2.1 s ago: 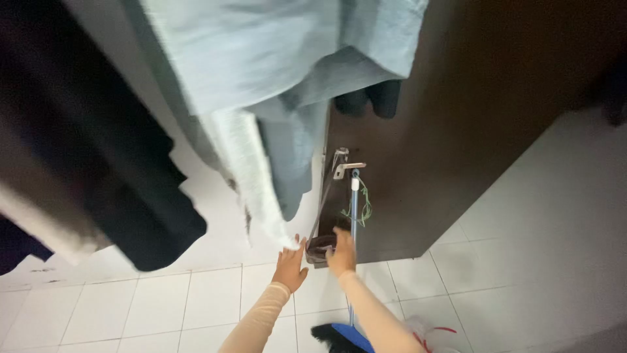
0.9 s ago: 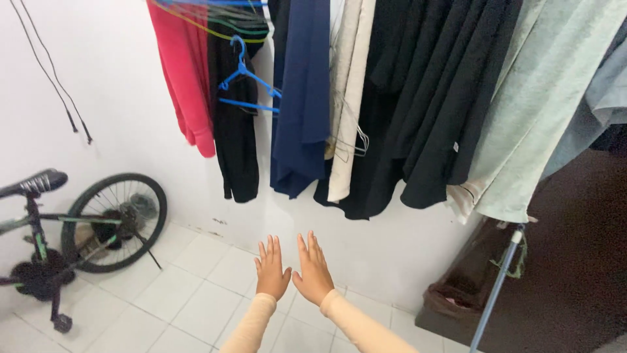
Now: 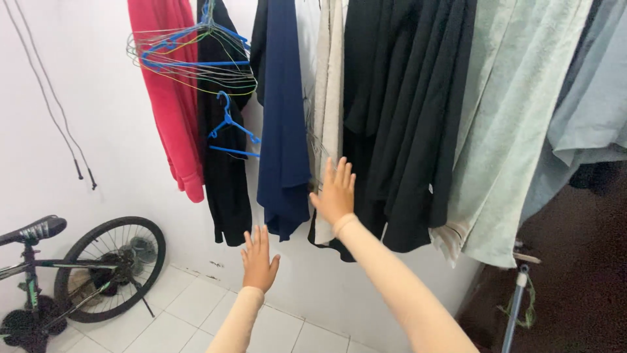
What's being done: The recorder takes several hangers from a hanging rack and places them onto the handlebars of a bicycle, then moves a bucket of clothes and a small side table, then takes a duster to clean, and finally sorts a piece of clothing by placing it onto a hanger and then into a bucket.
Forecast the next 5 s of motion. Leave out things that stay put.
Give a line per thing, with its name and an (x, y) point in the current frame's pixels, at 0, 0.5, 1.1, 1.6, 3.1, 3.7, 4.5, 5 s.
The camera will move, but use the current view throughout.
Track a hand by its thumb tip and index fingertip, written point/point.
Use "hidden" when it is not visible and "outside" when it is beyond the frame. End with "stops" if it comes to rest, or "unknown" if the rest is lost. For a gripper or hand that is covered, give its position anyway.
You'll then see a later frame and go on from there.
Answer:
bunch of wire hangers: (321, 155) (315, 149) (321, 166) (281, 284) (160, 273) (164, 226) (145, 229) (133, 234)
blue plastic hanger: (233, 132) (233, 132) (233, 132) (233, 132) (233, 132) (233, 132) (223, 111) (199, 195)
left hand: (279, 258)/(264, 227) (282, 247)/(269, 215) (283, 250)/(270, 223) (289, 257)/(283, 251) (189, 236)/(189, 221) (191, 194)/(190, 179) (173, 196)/(176, 183) (173, 189)/(167, 171)
right hand: (312, 196)/(331, 159) (321, 171)/(321, 175) (324, 196)/(323, 201) (299, 318)/(298, 320) (200, 221)/(196, 203) (216, 155)/(218, 132) (235, 124)/(235, 130) (211, 189)/(213, 189)

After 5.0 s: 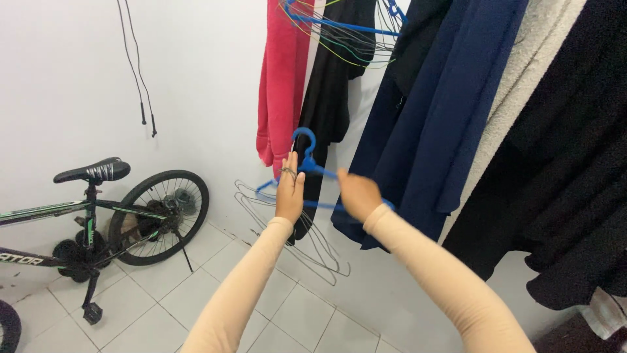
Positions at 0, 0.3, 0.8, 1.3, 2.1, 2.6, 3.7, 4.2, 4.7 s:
bunch of wire hangers: (292, 233) (283, 249) (264, 237) (277, 183) (282, 144) (276, 157) (286, 211) (261, 237) (231, 252)
blue plastic hanger: (318, 184) (303, 214) (272, 229) (277, 178) (286, 141) (281, 151) (291, 215) hidden hidden
bunch of multicolored hangers: (345, 27) (345, 27) (345, 27) (345, 27) (312, 28) (329, 5) (287, 194) hidden hidden
left hand: (302, 175)/(297, 153) (294, 180)/(289, 174) (271, 183)/(277, 186) (286, 130)/(281, 137) (289, 75)/(284, 92) (279, 95)/(268, 79) (290, 160)/(281, 164) (265, 181)/(260, 190) (239, 219)/(237, 211)
right hand: (344, 183)/(343, 182) (321, 225)/(322, 222) (289, 234)/(291, 229) (318, 112)/(318, 105) (339, 25)/(351, 6) outside (287, 172)/(290, 170) (264, 212)/(252, 209) (238, 251)/(240, 245)

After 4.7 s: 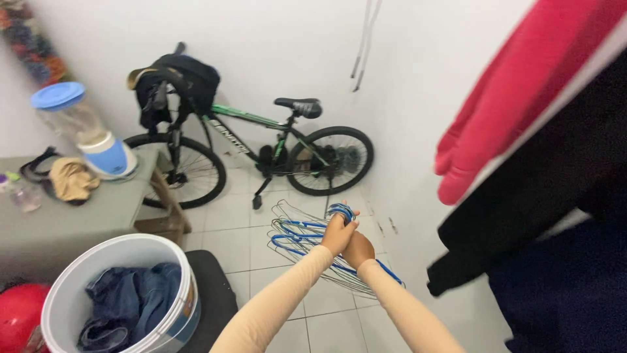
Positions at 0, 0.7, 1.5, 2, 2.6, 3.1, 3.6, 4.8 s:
bunch of wire hangers: (331, 247) (277, 196) (218, 136) (187, 120) (163, 110) (161, 113) (160, 112) (146, 116)
left hand: (355, 224)/(358, 214) (262, 174)/(265, 166) (185, 130)/(179, 122) (142, 107)/(129, 102) (144, 109)/(133, 101) (143, 108)/(132, 101) (140, 102)/(130, 101) (134, 88)/(129, 106)
right hand: (339, 249)/(345, 244) (275, 186)/(281, 182) (220, 131)/(223, 126) (186, 112)/(192, 110) (158, 104)/(161, 101) (158, 107)/(159, 102) (157, 109)/(158, 102) (151, 117)/(160, 115)

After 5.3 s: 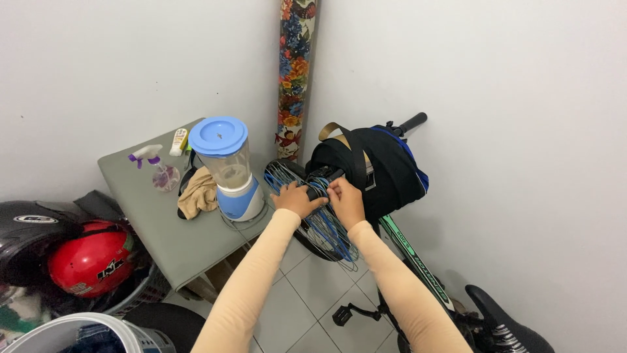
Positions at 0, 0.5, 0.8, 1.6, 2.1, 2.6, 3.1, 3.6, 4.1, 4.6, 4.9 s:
bunch of wire hangers: (315, 214) (318, 222) (315, 221) (314, 216) (315, 216) (314, 213) (328, 219) stops
white bucket of clothes: (83, 337) (83, 337) (83, 337) (83, 337) (83, 337) (83, 337) (83, 337) (83, 337) (83, 337) (83, 337) outside
left hand: (325, 197)/(306, 189) (316, 207)/(309, 189) (313, 207)/(307, 190) (313, 205)/(307, 190) (315, 203)/(307, 191) (313, 200)/(303, 191) (277, 200)/(278, 200) (263, 221)/(270, 212) (203, 261)/(182, 241) outside outside
right hand: (330, 192)/(330, 190) (318, 178)/(309, 172) (313, 180)/(308, 173) (311, 178)/(309, 170) (312, 177)/(310, 169) (311, 179)/(310, 171) (296, 186)/(296, 169) (246, 234)/(241, 209) (201, 269)/(196, 244) outside outside

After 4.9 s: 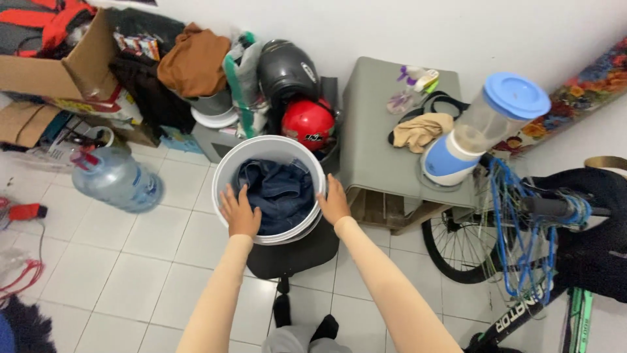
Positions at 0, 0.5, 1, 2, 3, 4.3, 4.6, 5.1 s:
white bucket of clothes: (269, 190) (277, 193) (274, 190) (211, 168) (160, 165) (236, 154) stops
black wheeled chair: (294, 250) (196, 260) (146, 262) (65, 215) (107, 206) (255, 176) stops
small gray side table: (407, 137) (407, 137) (407, 137) (407, 137) (407, 137) (421, 157) stops
left hand: (258, 212)/(244, 187) (218, 215)/(207, 191) (205, 214)/(193, 192) (198, 211)/(193, 189) (150, 207)/(131, 177) (379, 192)/(400, 167) (391, 190)/(400, 171) (383, 193)/(402, 172)
right hand: (319, 195)/(330, 174) (299, 195)/(305, 176) (284, 192)/(290, 173) (215, 170)/(227, 145) (201, 180)/(212, 158) (433, 181)/(427, 197) (432, 189)/(430, 201) (430, 190)/(430, 211)

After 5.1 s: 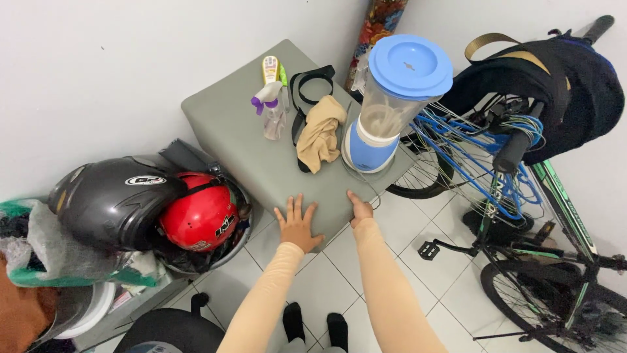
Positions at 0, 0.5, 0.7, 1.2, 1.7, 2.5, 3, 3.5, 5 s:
small gray side table: (292, 145) (294, 151) (297, 158) (343, 169) (385, 218) outside outside outside outside
left hand: (321, 238)/(314, 204) (316, 259)/(315, 209) (313, 265)/(316, 214) (323, 277)/(334, 228) (331, 311)/(348, 258) outside/(313, 342) outside outside outside
right hand: (348, 189)/(361, 199) (342, 196)/(356, 206) (343, 206)/(355, 212) (359, 223)/(368, 230) (373, 248)/(379, 257) outside outside outside outside

